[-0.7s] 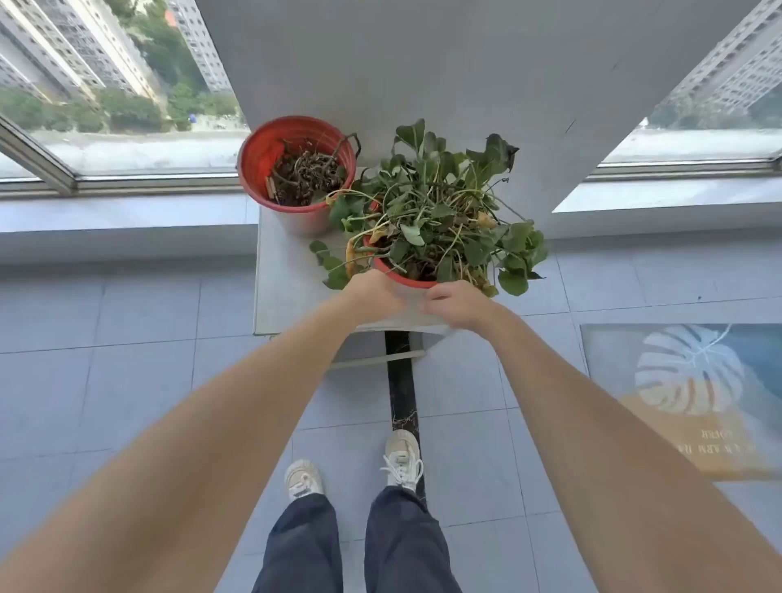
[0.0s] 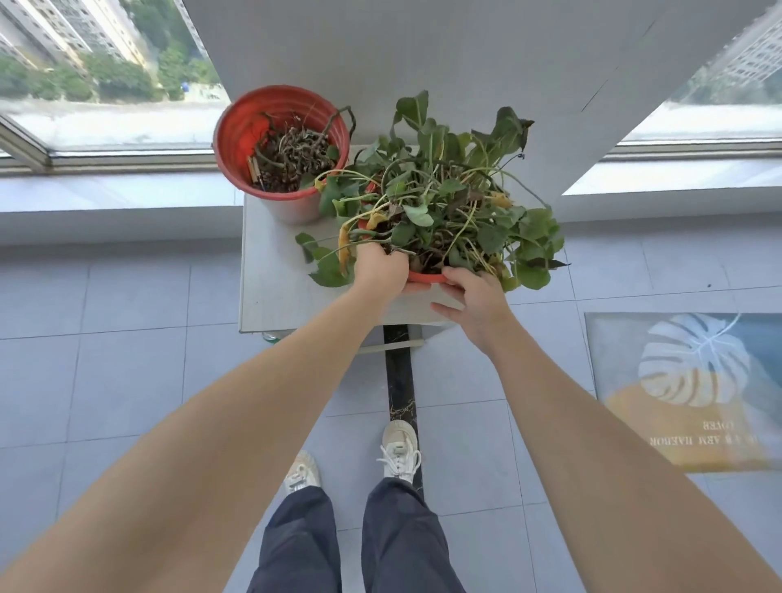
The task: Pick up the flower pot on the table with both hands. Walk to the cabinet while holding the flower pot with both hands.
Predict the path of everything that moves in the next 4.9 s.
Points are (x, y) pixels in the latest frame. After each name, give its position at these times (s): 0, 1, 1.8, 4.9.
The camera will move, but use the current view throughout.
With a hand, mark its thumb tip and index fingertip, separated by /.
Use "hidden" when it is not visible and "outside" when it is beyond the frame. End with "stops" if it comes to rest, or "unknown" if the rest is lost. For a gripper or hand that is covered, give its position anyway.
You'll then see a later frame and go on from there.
red flower pot with leafy green plant: (426, 238) outside hidden hidden
right hand: (440, 272)/(439, 272) outside unknown

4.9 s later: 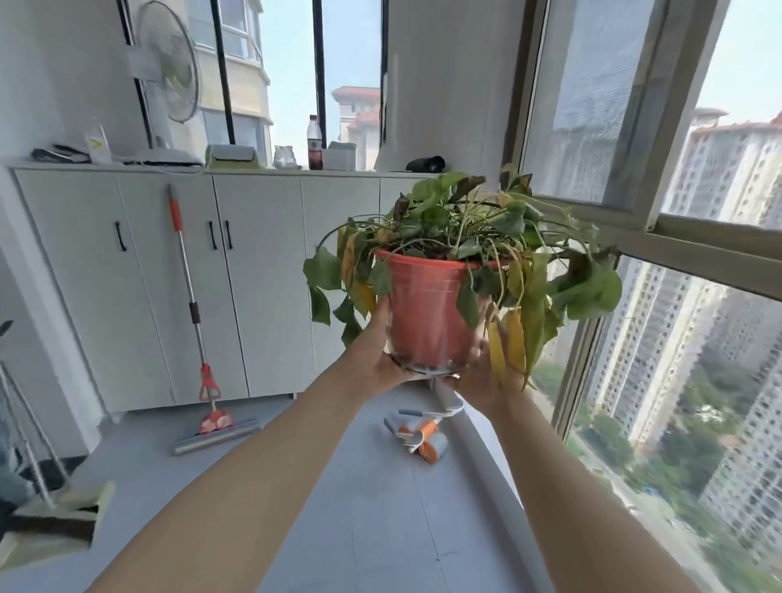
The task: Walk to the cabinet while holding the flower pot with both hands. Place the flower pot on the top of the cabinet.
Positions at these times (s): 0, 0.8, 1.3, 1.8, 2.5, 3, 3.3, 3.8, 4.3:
red flower pot with leafy green plant: (434, 300) (378, 204) (389, 182) (387, 157) stops
left hand: (394, 287)/(420, 311) (358, 200)/(370, 213) (374, 179)/(384, 190) (375, 154)/(383, 166) (373, 145)/(381, 156) (374, 146)/(381, 156) (375, 146)/(382, 156) (376, 153)/(379, 159) (385, 164)/(383, 162)
right hand: (494, 350)/(454, 321) (388, 215)/(384, 218) (399, 190)/(393, 191) (396, 163)/(393, 166) (390, 154)/(392, 154) (391, 153)/(393, 153) (391, 154)/(393, 155) (391, 158)/(391, 157) (387, 164)/(393, 162)

